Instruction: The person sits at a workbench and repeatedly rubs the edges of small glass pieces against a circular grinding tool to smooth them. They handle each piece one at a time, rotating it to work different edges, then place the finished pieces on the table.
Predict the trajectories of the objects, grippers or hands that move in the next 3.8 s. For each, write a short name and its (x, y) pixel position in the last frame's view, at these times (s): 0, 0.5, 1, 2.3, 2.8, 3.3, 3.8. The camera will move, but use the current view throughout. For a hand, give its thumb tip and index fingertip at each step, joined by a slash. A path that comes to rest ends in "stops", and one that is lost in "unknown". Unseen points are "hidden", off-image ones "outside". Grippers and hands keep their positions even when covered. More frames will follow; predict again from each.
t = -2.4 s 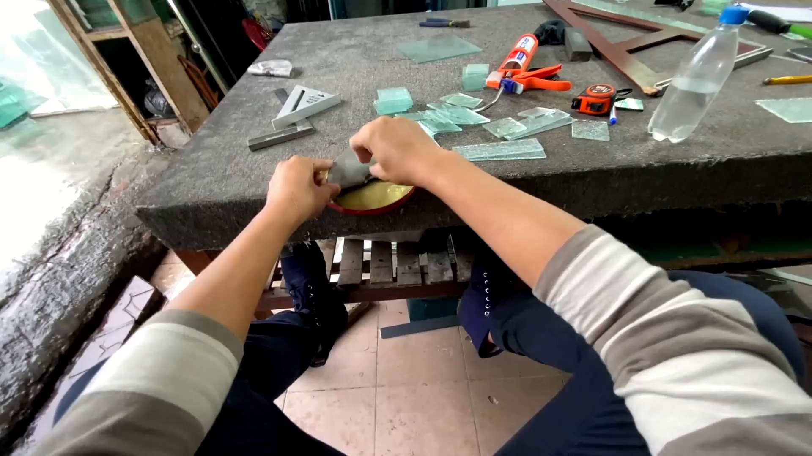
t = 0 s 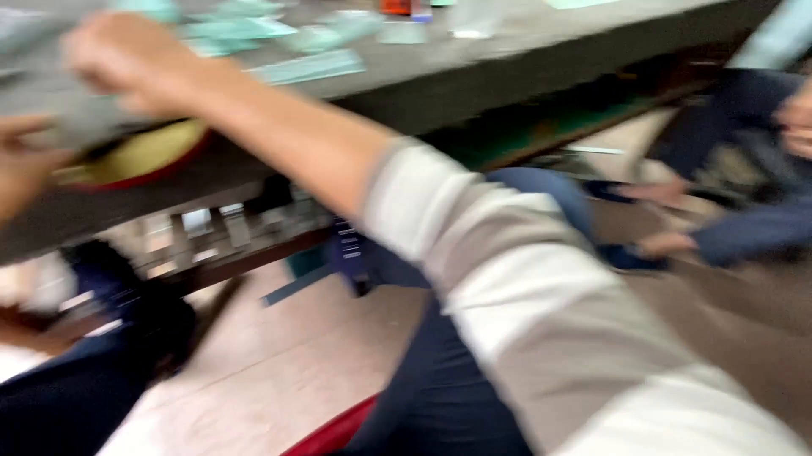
small clear glass piece: (104, 111) (98, 108) (101, 100) (108, 73) outside hidden hidden
right hand: (125, 82)/(107, 80) (117, 85)/(90, 90) (107, 84)/(83, 90) (133, 80)/(121, 60) (176, 1)/outside (285, 34)/(287, 30) (172, 15)/outside

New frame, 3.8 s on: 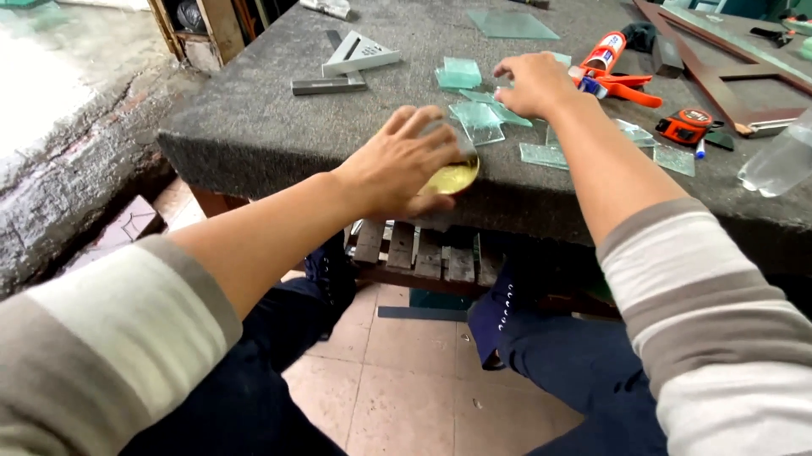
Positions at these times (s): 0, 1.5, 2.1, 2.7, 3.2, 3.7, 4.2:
small clear glass piece: hidden (568, 21) (530, 72) (492, 123) (434, 122) (437, 128) (446, 125)
left hand: (452, 206)/(462, 152) (424, 168)/(414, 133) unknown
right hand: (495, 93)/(495, 74) (591, 14)/(590, 24) unknown

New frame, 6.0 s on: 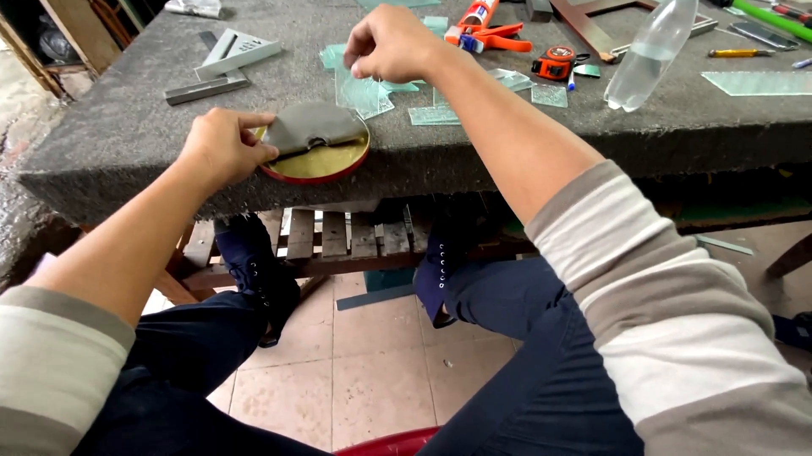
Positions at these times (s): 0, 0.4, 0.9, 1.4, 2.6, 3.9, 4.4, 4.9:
small clear glass piece: (358, 87) (334, 94) (330, 107) (332, 66) (320, 108) (320, 106) (301, 129) (311, 124)
right hand: (351, 78)/(347, 75) (332, 88)/(329, 83) (332, 91)/(328, 84) (333, 51)/(335, 49) (319, 104)/(317, 96) (318, 96)/(316, 94) (321, 134)/(314, 129) (333, 131)/(320, 126)

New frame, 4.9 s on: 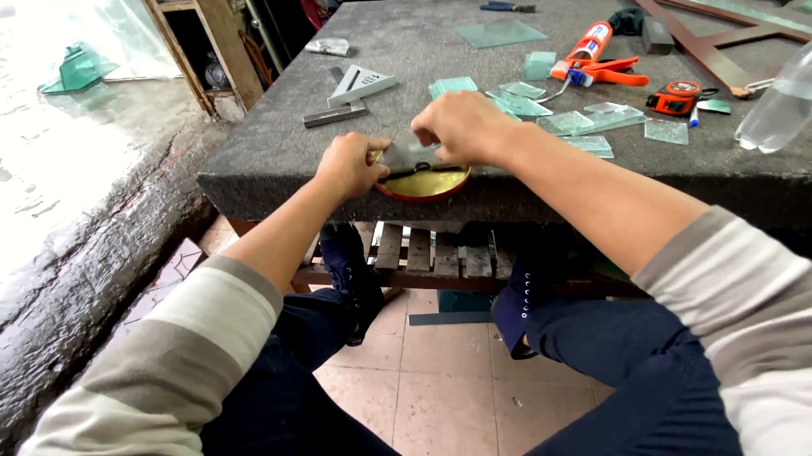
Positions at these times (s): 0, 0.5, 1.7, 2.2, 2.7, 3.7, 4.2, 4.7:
small clear glass piece: (422, 149) (427, 148) (417, 151) (463, 88) (462, 38) (447, 70) (444, 78) (444, 82)
left hand: (385, 174)/(391, 147) (386, 171)/(391, 144) (387, 170)/(394, 146) (334, 201)/(342, 184) (343, 207)/(343, 165) (352, 207)/(353, 164) stops
right hand: (441, 157)/(430, 152) (441, 158)/(435, 156) (434, 155)/(425, 154) (472, 68)/(485, 60) (470, 38)/(471, 36) (459, 61)/(465, 57) (455, 65)/(458, 65) (453, 69)/(461, 64)

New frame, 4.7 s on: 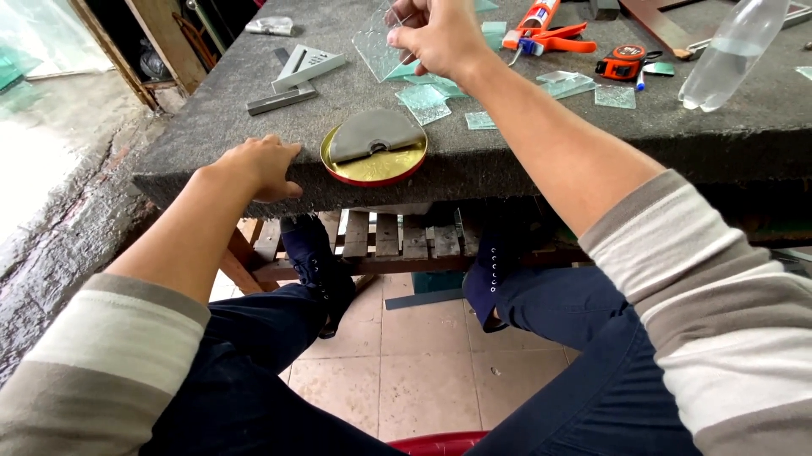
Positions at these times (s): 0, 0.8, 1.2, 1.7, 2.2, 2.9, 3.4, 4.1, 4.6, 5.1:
small clear glass piece: (382, 49) (383, 54) (383, 58) (370, 50) (394, 31) (399, 65) (393, 90) (374, 121) stops
left hand: (302, 194)/(300, 143) (295, 196)/(297, 152) (290, 198)/(290, 153) (285, 195)/(285, 147) (289, 192)/(288, 145) (268, 149)/(276, 126) (340, 149)/(335, 126) (342, 155)/(344, 122) stops
right hand: (390, 35)/(397, 28) (389, 42)/(387, 36) (384, 46)/(384, 43) (383, 43)/(381, 34) (391, 45)/(404, 24) (401, 56)/(397, 46) (393, 84)/(389, 76) (380, 108)/(371, 97) stops

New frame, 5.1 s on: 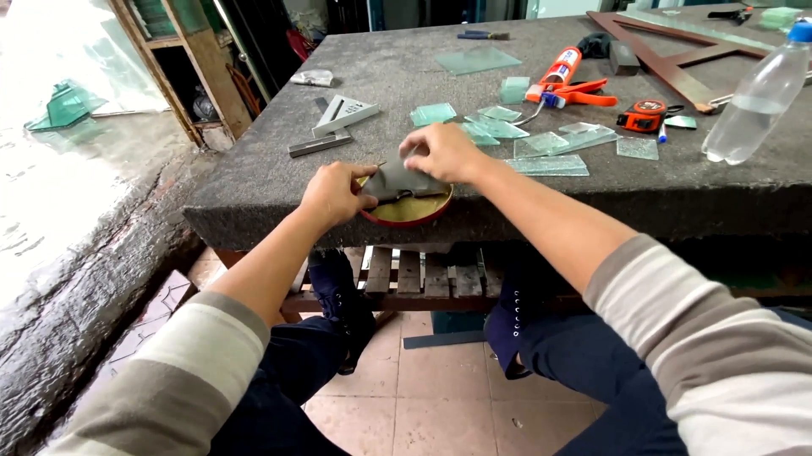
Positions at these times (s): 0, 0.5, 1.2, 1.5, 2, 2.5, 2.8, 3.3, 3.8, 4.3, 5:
small clear glass piece: (402, 174) (413, 150) (405, 167) (415, 151) (419, 130) (417, 149) (387, 178) (395, 178) (401, 171) stops
right hand: (406, 159)/(399, 152) (410, 152)/(400, 145) (408, 157)/(399, 150) (411, 154)/(402, 148) (422, 130)/(425, 123) (421, 147)/(426, 139) (411, 183)/(407, 171) (417, 177)/(410, 169) (428, 169)/(423, 170) stops

